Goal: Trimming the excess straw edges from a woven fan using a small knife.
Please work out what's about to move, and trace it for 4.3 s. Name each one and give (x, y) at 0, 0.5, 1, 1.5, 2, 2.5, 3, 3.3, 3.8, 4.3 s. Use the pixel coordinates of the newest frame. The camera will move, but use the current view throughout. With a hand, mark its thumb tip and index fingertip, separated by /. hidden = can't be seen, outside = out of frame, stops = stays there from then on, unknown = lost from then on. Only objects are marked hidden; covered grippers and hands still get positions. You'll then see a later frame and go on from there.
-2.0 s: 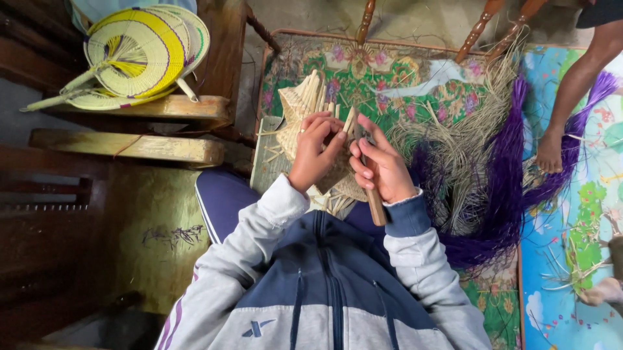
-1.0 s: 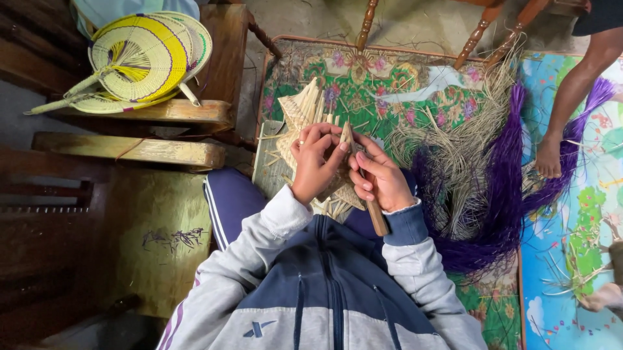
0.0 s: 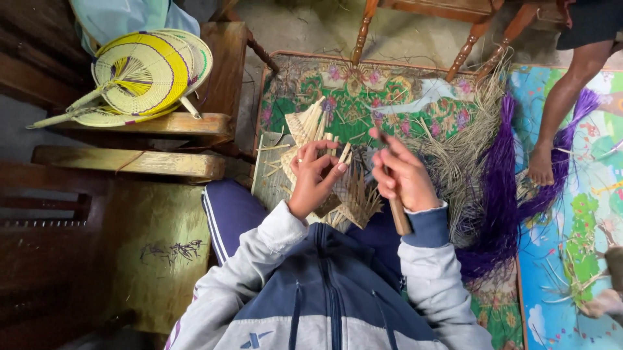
small wooden-handled knife: (391, 185) (368, 198) (378, 191) (374, 205) (366, 195) (377, 194) (370, 202) (372, 197) (369, 200) (366, 214)
unfinished woven straw fan: (329, 170) (327, 165) (325, 166) (321, 161) (318, 162) (325, 165) stops
left hand: (346, 164)/(340, 172) (345, 157)/(343, 157) (340, 158)/(336, 165) (338, 163)/(328, 154) (343, 168)/(334, 159) (343, 161)/(340, 159) (344, 158)/(342, 160) (343, 160)/(342, 164) (342, 163)/(341, 164) (329, 153)/(333, 145)
right hand: (381, 151)/(373, 129) (356, 167)/(348, 143) (370, 158)/(369, 135) (361, 175)/(358, 140) (355, 164)/(345, 143) (369, 164)/(361, 136) (356, 169)/(347, 148) (358, 169)/(351, 149) (354, 174)/(346, 152) (350, 191)/(339, 169)

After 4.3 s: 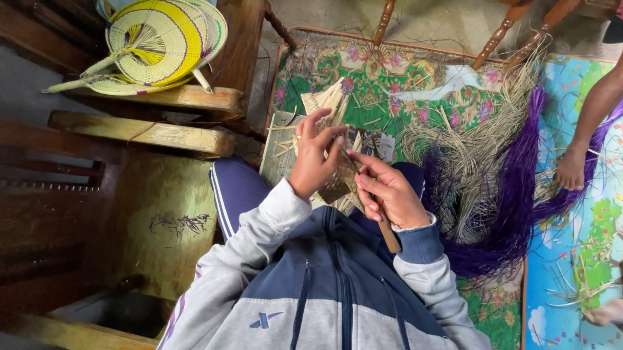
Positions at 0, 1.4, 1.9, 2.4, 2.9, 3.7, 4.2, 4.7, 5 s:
small wooden-handled knife: (374, 202) (374, 191) (384, 192) (393, 192) (392, 195) (399, 195) (395, 194) (382, 197) (380, 196)
unfinished woven straw fan: (331, 151) (335, 150) (338, 152) (340, 156) (343, 157) (347, 153) (348, 156) (344, 155) (340, 154)
left hand: (341, 137)/(345, 128) (353, 142)/(352, 145) (357, 145)/(357, 150) (362, 149)/(358, 152) (359, 150)/(359, 152) (364, 142)/(362, 139) (373, 160)/(370, 157) (364, 146)/(363, 147) (359, 145)/(360, 150)
right hand: (360, 178)/(350, 153) (368, 161)/(362, 135) (372, 161)/(366, 138) (380, 164)/(377, 133) (380, 167)/(373, 146) (392, 159)/(384, 139) (388, 158)/(382, 135) (374, 161)/(367, 137) (369, 163)/(364, 141)

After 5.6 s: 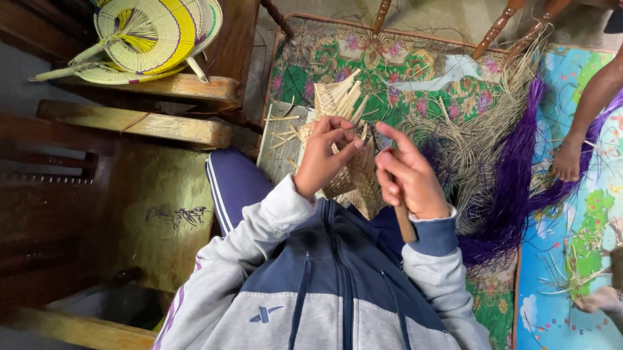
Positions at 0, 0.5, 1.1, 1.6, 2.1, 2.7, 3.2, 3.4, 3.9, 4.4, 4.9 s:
small wooden-handled knife: (396, 194) (375, 207) (391, 201) (382, 190) (382, 191) (402, 189) (386, 207) (380, 208) (388, 203) (389, 192) (394, 200)
unfinished woven straw fan: (345, 151) (337, 148) (346, 153) (342, 148) (342, 150) (347, 155) (344, 151) (342, 150) (347, 149) (336, 134) (339, 132)
left hand: (361, 143)/(357, 142) (347, 132)/(343, 132) (356, 146)/(353, 146) (358, 142)/(354, 146) (363, 143)/(358, 146) (362, 149)/(357, 151) (349, 140)/(348, 141) (350, 132)/(346, 131) (363, 132)/(355, 136) (364, 146)/(363, 142) (365, 159)/(361, 157)
right hand: (382, 156)/(377, 126) (360, 181)/(350, 157) (384, 166)/(380, 142) (379, 158)/(375, 132) (377, 158)/(370, 133) (394, 158)/(384, 129) (369, 174)/(359, 148) (365, 179)/(355, 153) (376, 176)/(366, 150) (384, 161)/(376, 133) (390, 175)/(383, 147)

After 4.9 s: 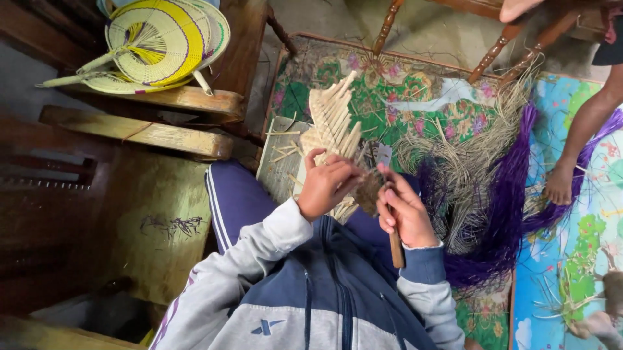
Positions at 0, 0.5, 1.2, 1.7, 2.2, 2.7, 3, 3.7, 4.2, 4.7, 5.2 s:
small wooden-handled knife: (391, 219) (375, 211) (382, 208) (374, 211) (371, 212) (366, 204) (367, 200) (373, 192) (395, 193) (373, 198) (370, 196)
unfinished woven straw fan: (339, 151) (335, 152) (328, 151) (326, 149) (325, 145) (322, 150) (323, 144) (333, 137) (338, 148) (333, 138) (331, 136)
left hand: (363, 178)/(359, 176) (360, 159)/(357, 160) (354, 158)/(348, 161) (350, 154)/(349, 153) (345, 148)/(342, 149) (348, 152)/(346, 155) (350, 151)/(347, 155) (357, 146)/(353, 148) (355, 158)/(349, 158) (330, 139)/(341, 136) (339, 144)/(349, 134)
right hand: (388, 194)/(381, 167) (371, 179)/(370, 150) (375, 175)/(373, 144) (362, 185)/(358, 155) (364, 187)/(359, 156) (363, 174)/(358, 148) (363, 172)/(359, 148) (369, 160)/(364, 137) (392, 165)/(389, 136) (367, 173)/(358, 148) (364, 174)/(356, 149)

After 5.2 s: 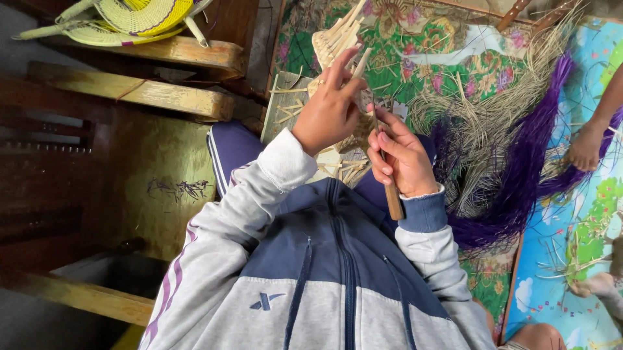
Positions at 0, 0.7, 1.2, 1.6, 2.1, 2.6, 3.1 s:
small wooden-handled knife: (385, 161) (392, 151) (381, 146) (385, 152) (395, 155) (397, 130) (405, 139)
left hand: (351, 102)/(363, 90) (363, 93)/(360, 94) (368, 95)/(357, 105) (366, 97)/(358, 108) (358, 99)/(362, 100) (361, 98)/(364, 101) (370, 101)/(367, 104)
right hand: (379, 136)/(370, 108) (390, 122)/(398, 77) (378, 117)/(374, 95) (376, 121)/(370, 96) (385, 125)/(385, 89) (390, 101)/(385, 97) (405, 120)/(415, 64)

